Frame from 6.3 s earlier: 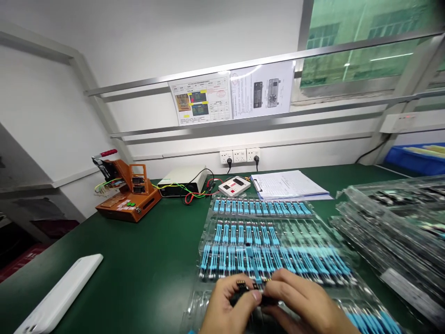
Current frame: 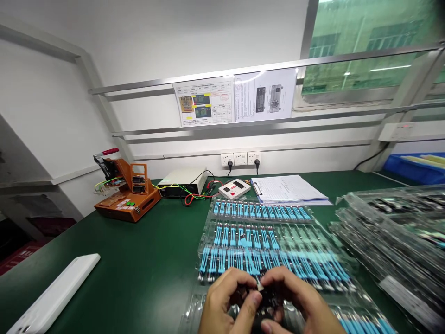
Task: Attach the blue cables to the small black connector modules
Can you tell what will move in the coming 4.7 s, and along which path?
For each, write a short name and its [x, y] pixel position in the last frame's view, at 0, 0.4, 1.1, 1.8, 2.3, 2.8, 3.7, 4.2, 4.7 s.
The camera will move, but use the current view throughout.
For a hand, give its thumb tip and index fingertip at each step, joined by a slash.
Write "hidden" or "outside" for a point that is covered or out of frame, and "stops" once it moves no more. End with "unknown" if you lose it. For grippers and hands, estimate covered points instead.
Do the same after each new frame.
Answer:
small black connector module: [261, 304] [261, 308] [263, 310] [263, 315] stops
blue flex cable: [252, 264] [257, 266] [259, 269] [259, 273] stops
left hand: [256, 293]/[256, 295] [259, 297]/[261, 302] [267, 310]/[264, 305] [263, 312]/[262, 309] [262, 312]/[263, 309] [262, 314]/[264, 317] [262, 318]/[263, 316] [263, 317]/[264, 312] [262, 313]/[263, 307]
right hand: [266, 322]/[260, 291] [266, 328]/[266, 303] outside/[269, 310] outside/[270, 314] outside/[270, 315] outside/[271, 320] outside/[271, 321] outside/[274, 321] outside/[270, 316]

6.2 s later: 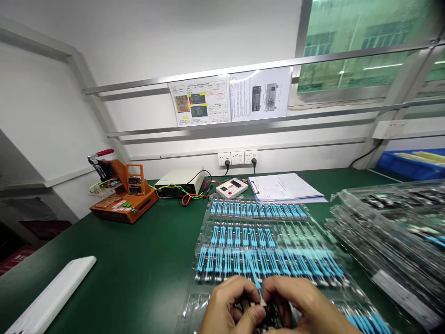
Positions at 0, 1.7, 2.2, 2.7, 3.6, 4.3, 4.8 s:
small black connector module: [261, 313] [245, 279] [248, 280] [250, 282] [255, 289] [265, 295] [273, 313]
blue flex cable: [253, 271] [237, 254] [240, 255] [243, 257] [248, 262] [260, 265] [273, 292]
blue flex cable: [270, 238] [270, 238] [270, 238] [272, 236] [295, 280] [288, 268] [282, 274]
left hand: [261, 316]/[260, 309] [249, 276]/[225, 258] unknown
right hand: outside/[267, 316] [275, 257]/[272, 250] [269, 232]/[276, 236] [269, 230]/[275, 233] [280, 257]/[274, 254] [275, 271]/[267, 269] [279, 286]/[269, 253]

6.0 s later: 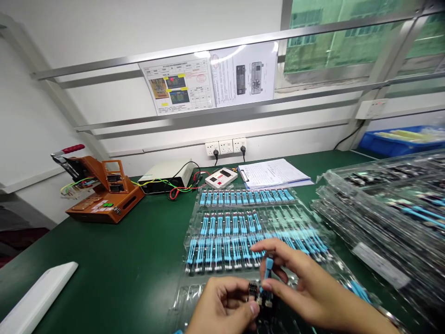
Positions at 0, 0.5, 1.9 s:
small black connector module: [263, 302] [250, 294] [242, 282]
blue flex cable: [262, 287] [253, 284] [263, 300]
blue flex cable: [268, 269] [257, 275] [265, 283]
left hand: [260, 305]/[246, 288] [249, 294]/[245, 290] [244, 284]/[251, 270]
right hand: [267, 281]/[252, 253] [261, 285]/[251, 253] [248, 286]/[251, 279]

